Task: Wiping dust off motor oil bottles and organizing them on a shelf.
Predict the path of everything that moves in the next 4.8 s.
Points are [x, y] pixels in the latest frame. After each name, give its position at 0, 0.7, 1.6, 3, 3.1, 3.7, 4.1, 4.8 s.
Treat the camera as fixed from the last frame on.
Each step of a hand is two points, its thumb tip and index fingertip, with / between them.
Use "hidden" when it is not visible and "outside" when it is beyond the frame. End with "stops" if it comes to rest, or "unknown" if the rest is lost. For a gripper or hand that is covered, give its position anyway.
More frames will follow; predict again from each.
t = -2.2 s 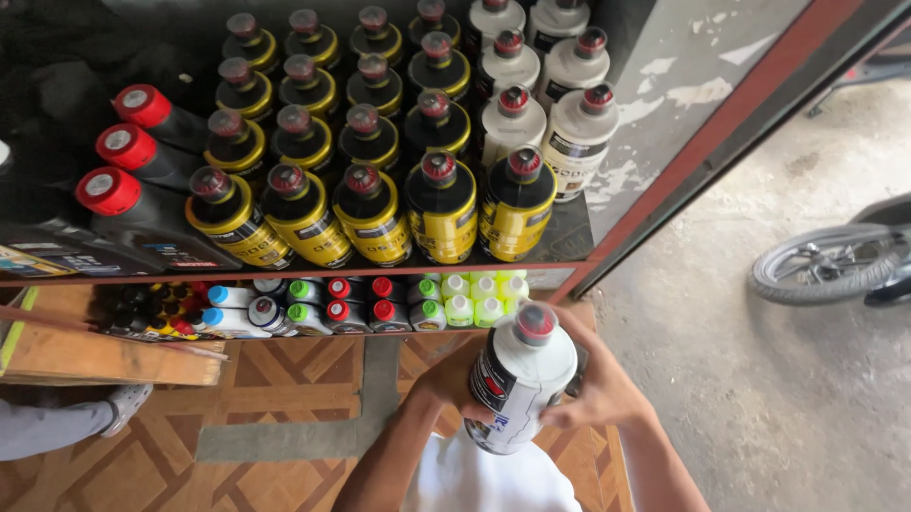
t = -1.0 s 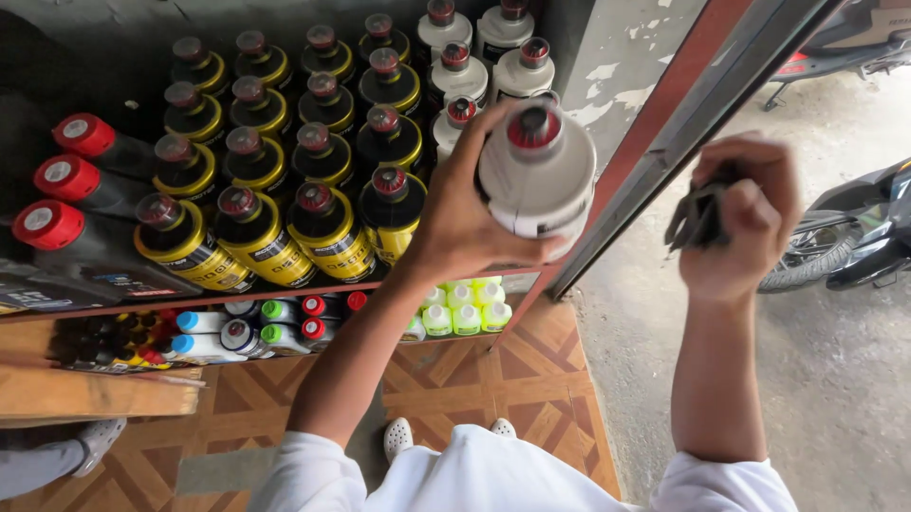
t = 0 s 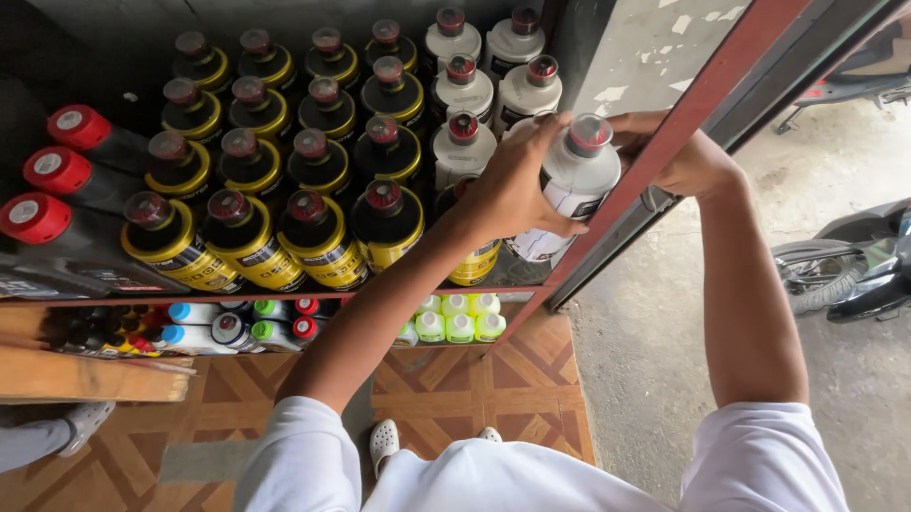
white oil bottle with red cap: [572, 185] [560, 217] [545, 232] stops
white oil bottle with red cap: [524, 134] [524, 134] [524, 134] [553, 151] [555, 147] [576, 144] [623, 96] hidden
dark gray rag: [656, 196] [633, 224] [615, 270] [576, 159] [579, 160] hidden hidden [713, 69]
left hand: [581, 233]/[573, 118] [547, 254]/[548, 149] [521, 244]/[539, 135] [501, 144]/[522, 110] [504, 146]/[525, 106] [542, 168]/[555, 103] [605, 150]/[608, 24] [494, 213]/[463, 94]
right hand: [613, 174]/[594, 130] [594, 209]/[568, 163] [580, 246]/[571, 234] [557, 189]/[545, 133] [557, 193]/[548, 136] [561, 189]/[573, 138] [632, 139]/[644, 57] [828, 47]/[751, 24]

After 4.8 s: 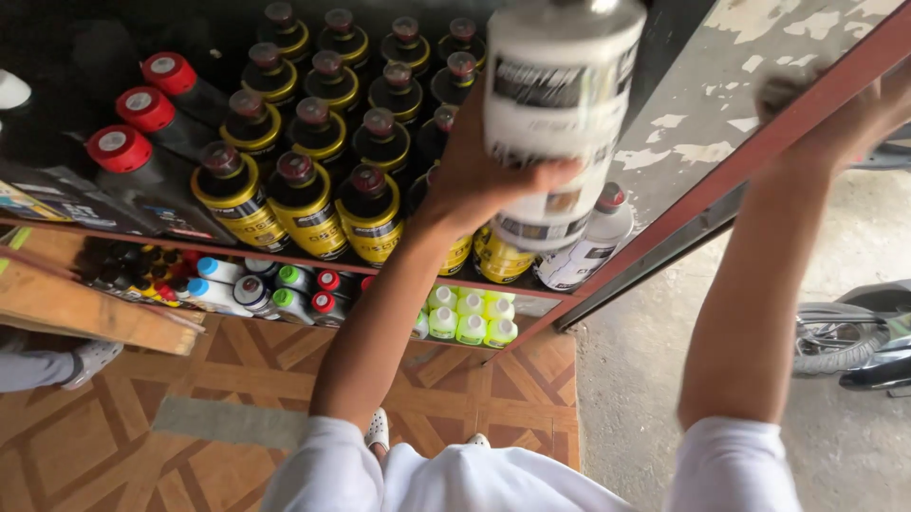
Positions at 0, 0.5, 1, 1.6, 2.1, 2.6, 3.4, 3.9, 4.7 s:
white oil bottle with red cap: [558, 114] [469, 338] [430, 360] [414, 368] [415, 361] [413, 352] [427, 336] [421, 327] [425, 350]
dark gray rag: [783, 97] [599, 318] [448, 383] [442, 356] [411, 419] [419, 426] [443, 378] [406, 393] [422, 364]
left hand: [566, 188]/[558, 75] [476, 367]/[478, 304] [415, 382]/[441, 331] [392, 398]/[430, 340] [397, 386]/[428, 337] [389, 375]/[419, 336] [424, 367]/[425, 292] [401, 349]/[419, 313] [408, 370]/[424, 325]
right hand: [901, 88]/[827, 60] [626, 317]/[616, 280] [410, 435]/[452, 351] [392, 413]/[462, 328] [380, 471]/[421, 382] [378, 456]/[440, 376] [392, 422]/[462, 338] [383, 455]/[403, 378] [393, 403]/[445, 312]

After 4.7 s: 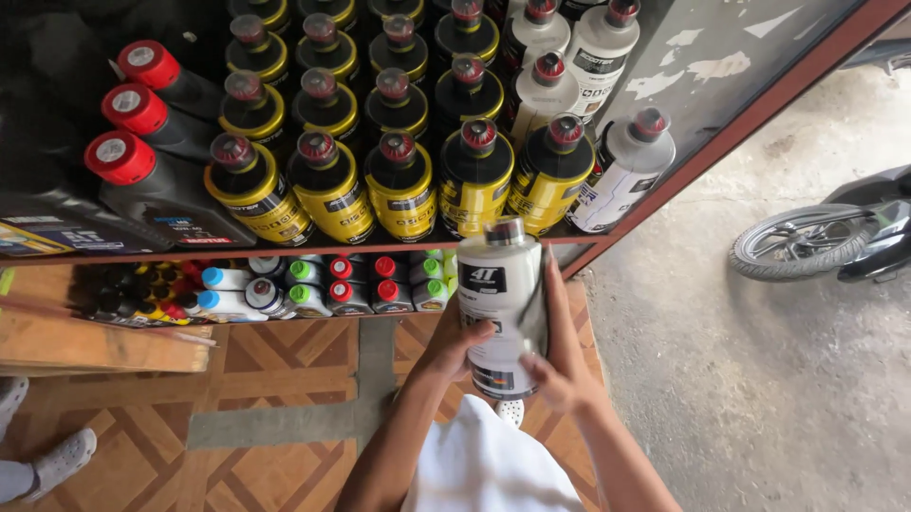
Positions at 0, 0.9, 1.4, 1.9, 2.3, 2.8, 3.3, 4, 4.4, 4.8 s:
white oil bottle with red cap: [501, 307] [492, 295] [519, 308] [524, 293] [489, 284] [493, 310] [511, 300] [517, 304] [494, 317] [486, 316]
dark gray rag: [535, 316] [502, 350] [559, 338] [560, 342] [525, 264] [520, 269] [558, 319] [569, 253] [537, 338] [534, 346]
left hand: [496, 329]/[492, 283] [485, 315]/[485, 278] [502, 336]/[501, 262] [531, 326]/[509, 258] [490, 311]/[491, 275] [473, 314]/[483, 293] [485, 325]/[497, 265] [522, 335]/[505, 260] [465, 329]/[489, 293] [456, 334]/[484, 307]
right hand: [517, 360]/[544, 260] [479, 395]/[500, 334] [503, 384]/[531, 310] [503, 369]/[565, 298] [493, 377]/[497, 293] [508, 318]/[522, 230] [500, 389]/[525, 305] [532, 358]/[567, 253] [520, 409]/[537, 324] [491, 400]/[534, 305]

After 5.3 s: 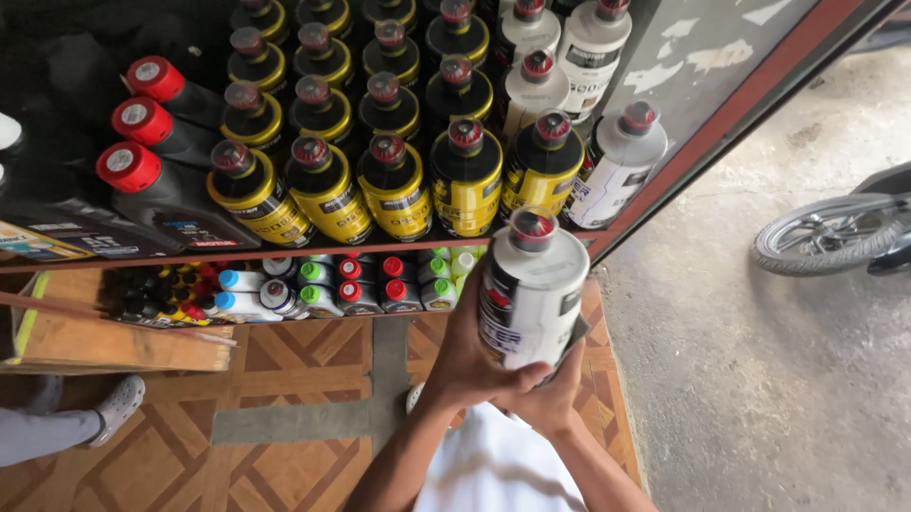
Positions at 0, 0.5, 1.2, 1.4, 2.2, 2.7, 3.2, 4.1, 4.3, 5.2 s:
white oil bottle with red cap: [530, 292] [537, 319] [520, 281] [506, 272] [490, 314] [479, 331] [500, 356] [496, 356] [511, 341] [620, 151]
dark gray rag: [571, 341] [578, 248] [571, 327] [542, 350] [532, 314] [518, 348] [468, 302] [525, 322] [584, 336] [791, 257]
left hand: [547, 369]/[501, 246] [539, 356]/[528, 272] [539, 338]/[503, 248] [528, 331]/[487, 241] [516, 379]/[487, 281] [502, 384]/[473, 288] [496, 412]/[497, 316] [509, 408]/[488, 312] [519, 397]/[500, 304] [624, 243]/[596, 116]
right hand: [482, 386]/[559, 302] [555, 356]/[581, 249] [567, 344]/[522, 312] [568, 357]/[545, 331] [501, 377]/[509, 301] [515, 370]/[513, 314] [528, 333]/[481, 303] [530, 351]/[495, 297] [589, 344]/[552, 312] [808, 227]/[806, 208]

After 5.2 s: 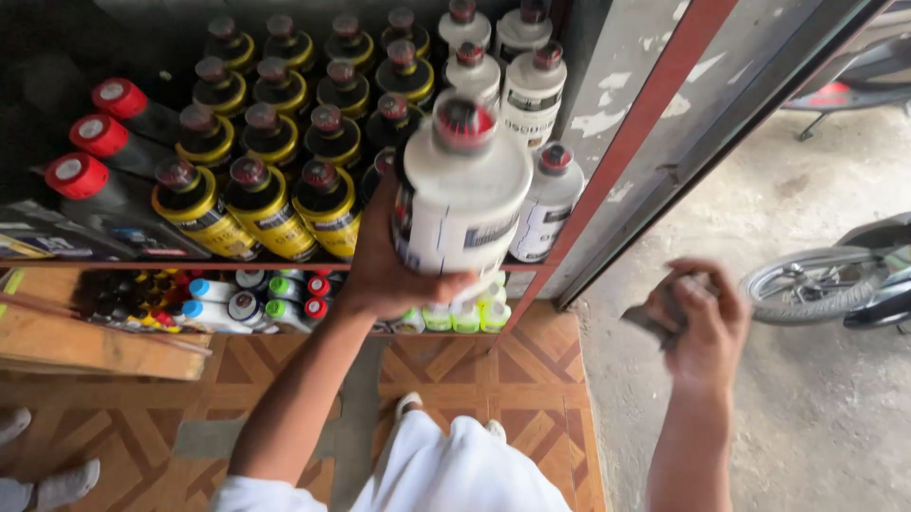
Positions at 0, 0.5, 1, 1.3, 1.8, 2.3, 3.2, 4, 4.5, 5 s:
white oil bottle with red cap: [461, 196] [487, 106] [548, 57] [574, 60] [568, 80] [548, 123] [546, 140] [543, 137] [537, 142] [537, 142]
dark gray rag: [663, 309] [687, 198] [667, 90] [641, 45] [614, 77] [589, 116] [587, 133] [600, 130] [593, 109] [586, 87]
left hand: [466, 281]/[440, 163] [486, 181]/[466, 47] [569, 80]/[559, 22] [582, 112]/[561, 1] [564, 144]/[555, 38] [527, 157]/[529, 101] [529, 174]/[526, 117] [520, 164]/[525, 113] [495, 82]/[511, 37] [511, 110]/[514, 45]
right hand: [678, 281]/[676, 262] [720, 145]/[727, 122] [641, 49]/[638, 14] [596, 96]/outside [571, 112]/[572, 26] [557, 155]/[554, 84] [563, 166]/[554, 108] [584, 148]/[573, 103] [564, 104]/[558, 15] [559, 108]/[559, 31]

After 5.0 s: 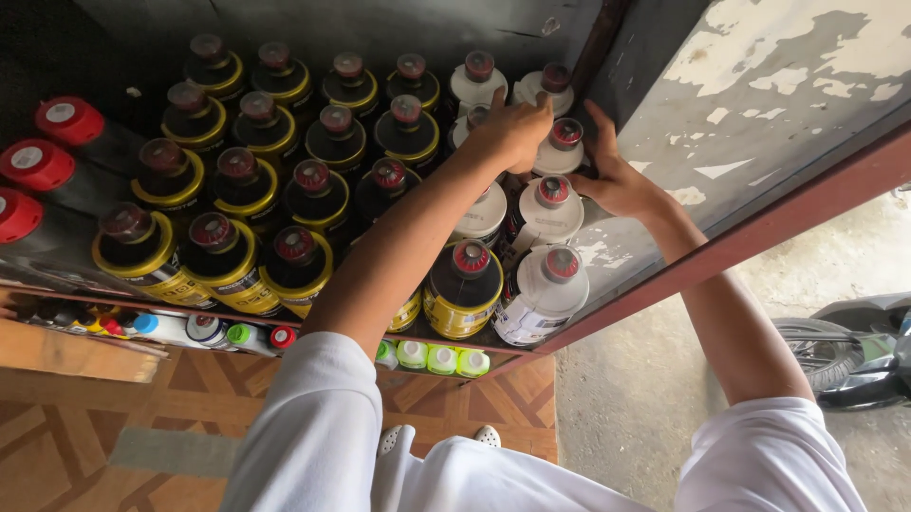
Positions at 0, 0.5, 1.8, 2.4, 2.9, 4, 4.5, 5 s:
white oil bottle with red cap: [558, 151] [565, 138] [384, 375] [431, 473] [352, 486] [419, 486] [436, 457] [340, 408]
dark gray rag: [609, 174] [604, 150] [643, 266] [581, 436] outside hidden outside outside
left hand: [522, 169]/[533, 100] [533, 170]/[538, 74] [426, 419]/[354, 267] [437, 478]/[450, 393] [369, 489]/[396, 414] [415, 510]/[437, 398] [446, 511]/[438, 394] [339, 439]/[369, 367]
right hand: [574, 184]/[586, 104] [573, 167]/[603, 97] [745, 230]/[727, 218] [610, 418]/[607, 396] outside/[406, 452] outside/[472, 440] outside/[500, 442] outside/[387, 449]

